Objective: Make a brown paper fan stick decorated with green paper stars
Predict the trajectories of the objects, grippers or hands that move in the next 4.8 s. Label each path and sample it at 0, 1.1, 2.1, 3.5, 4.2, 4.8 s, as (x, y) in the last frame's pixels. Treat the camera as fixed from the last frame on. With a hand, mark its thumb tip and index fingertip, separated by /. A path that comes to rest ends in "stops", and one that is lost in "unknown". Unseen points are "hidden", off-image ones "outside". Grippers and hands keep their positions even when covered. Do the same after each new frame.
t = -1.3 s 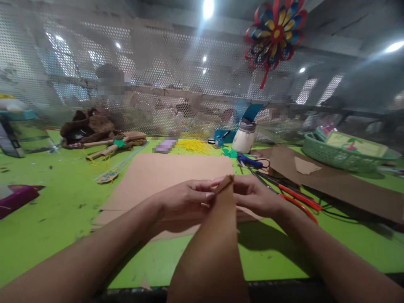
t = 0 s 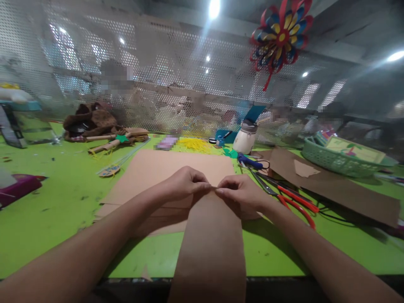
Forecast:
long brown paper strip: (212, 242) (209, 238) (213, 236) (215, 225) (218, 227) (213, 232)
right hand: (218, 193)/(218, 196) (219, 190)/(213, 190) (227, 192)/(214, 182) (222, 186)/(219, 190) (226, 179)/(227, 187) (219, 187)/(217, 193)

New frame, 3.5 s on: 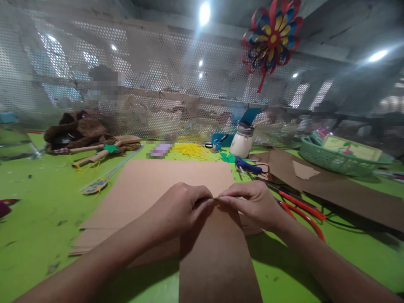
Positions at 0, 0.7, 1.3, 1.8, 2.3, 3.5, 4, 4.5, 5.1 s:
long brown paper strip: (216, 251) (219, 252) (214, 257) (223, 255) (212, 253) (211, 242) (226, 245) (260, 252) (239, 265)
left hand: (215, 203)/(214, 207) (209, 200)/(206, 206) (206, 201)/(205, 207) (199, 199)/(192, 211) (193, 195)/(198, 196) (197, 190)/(195, 197) (218, 199)/(221, 200) (200, 182)/(203, 186) (200, 192)/(198, 200)
right hand: (221, 201)/(218, 205) (225, 193)/(227, 201) (218, 201)/(216, 208) (223, 196)/(227, 205) (221, 191)/(226, 203) (220, 187)/(218, 192) (223, 203)/(216, 192) (222, 197)/(223, 204) (219, 196)/(215, 199)

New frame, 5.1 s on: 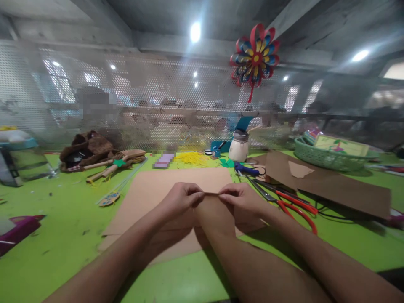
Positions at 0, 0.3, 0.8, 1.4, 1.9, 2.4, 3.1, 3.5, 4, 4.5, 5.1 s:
long brown paper strip: (243, 257) (250, 267) (250, 269) (236, 241) (212, 245) (220, 250) (227, 257) (228, 258) (226, 255) (225, 250) (220, 247)
left hand: (204, 196)/(203, 203) (206, 200)/(206, 205) (207, 201)/(207, 207) (178, 168)/(180, 173) (194, 179)/(194, 182) (209, 199)/(208, 205) (213, 198)/(200, 216) (216, 204)/(213, 220) (214, 203)/(206, 214) (217, 205)/(213, 211) (215, 205)/(210, 210)
right hand: (222, 198)/(218, 202) (222, 200)/(217, 203) (221, 203)/(216, 200) (227, 216)/(229, 222) (233, 243)/(247, 263) (225, 197)/(219, 194) (224, 205)/(215, 207) (226, 206)/(215, 205) (227, 205)/(215, 199) (223, 206)/(221, 209) (223, 205)/(221, 209)

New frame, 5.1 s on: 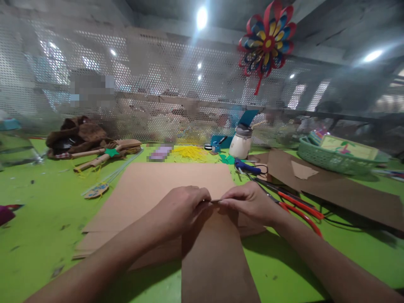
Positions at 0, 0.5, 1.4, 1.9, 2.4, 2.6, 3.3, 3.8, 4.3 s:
long brown paper strip: (215, 252) (214, 254) (214, 254) (217, 257) (216, 258) (219, 259) (209, 257) (195, 255) (203, 251)
left hand: (211, 205)/(206, 210) (209, 206)/(205, 212) (205, 207)/(209, 212) (206, 208)/(200, 218) (204, 207)/(193, 221) (204, 209)/(192, 222) (192, 207)/(185, 216) (204, 214)/(199, 220) (199, 207)/(190, 217)
right hand: (221, 205)/(218, 210) (219, 208)/(211, 206) (220, 207)/(217, 214) (220, 207)/(219, 215) (218, 206)/(219, 217) (218, 205)/(223, 218) (223, 203)/(226, 215) (216, 214)/(215, 222) (217, 205)/(226, 218)

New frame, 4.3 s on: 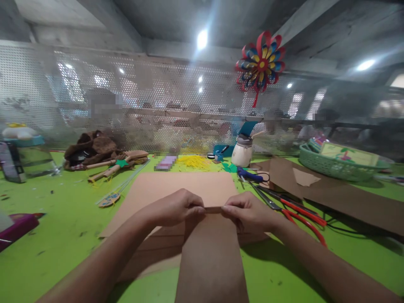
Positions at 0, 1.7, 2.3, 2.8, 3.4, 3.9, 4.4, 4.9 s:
long brown paper strip: (211, 254) (220, 278) (221, 282) (225, 286) (228, 268) (218, 261) (226, 262) (230, 258)
left hand: (206, 212)/(198, 222) (198, 196)/(194, 200) (199, 196)/(195, 198) (198, 197)/(196, 200) (206, 203)/(205, 207) (204, 204)/(207, 207) (207, 209)/(205, 215) (209, 196)/(207, 215)

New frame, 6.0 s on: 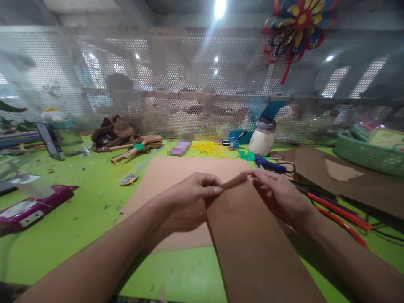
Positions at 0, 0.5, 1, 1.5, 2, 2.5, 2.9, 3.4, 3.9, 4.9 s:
long brown paper strip: (252, 240) (241, 250) (229, 258) (225, 246) (229, 249) (230, 252) (228, 248) (228, 247) (227, 245) (228, 248)
left hand: (226, 194)/(226, 198) (245, 208)/(251, 211) (231, 200)/(229, 202) (220, 193)/(223, 188) (217, 183)/(224, 188) (228, 197)/(223, 208) (227, 196)/(223, 203) (224, 195)/(225, 200) (225, 192)/(228, 194) (224, 195)/(228, 198)
right hand: (251, 178)/(243, 177) (241, 194)/(243, 198) (234, 202)/(234, 207) (237, 193)/(234, 191) (239, 194)/(232, 192) (236, 198)/(228, 199) (245, 201)/(231, 186) (239, 193)/(245, 204) (243, 190)/(245, 202) (238, 196)/(235, 203)

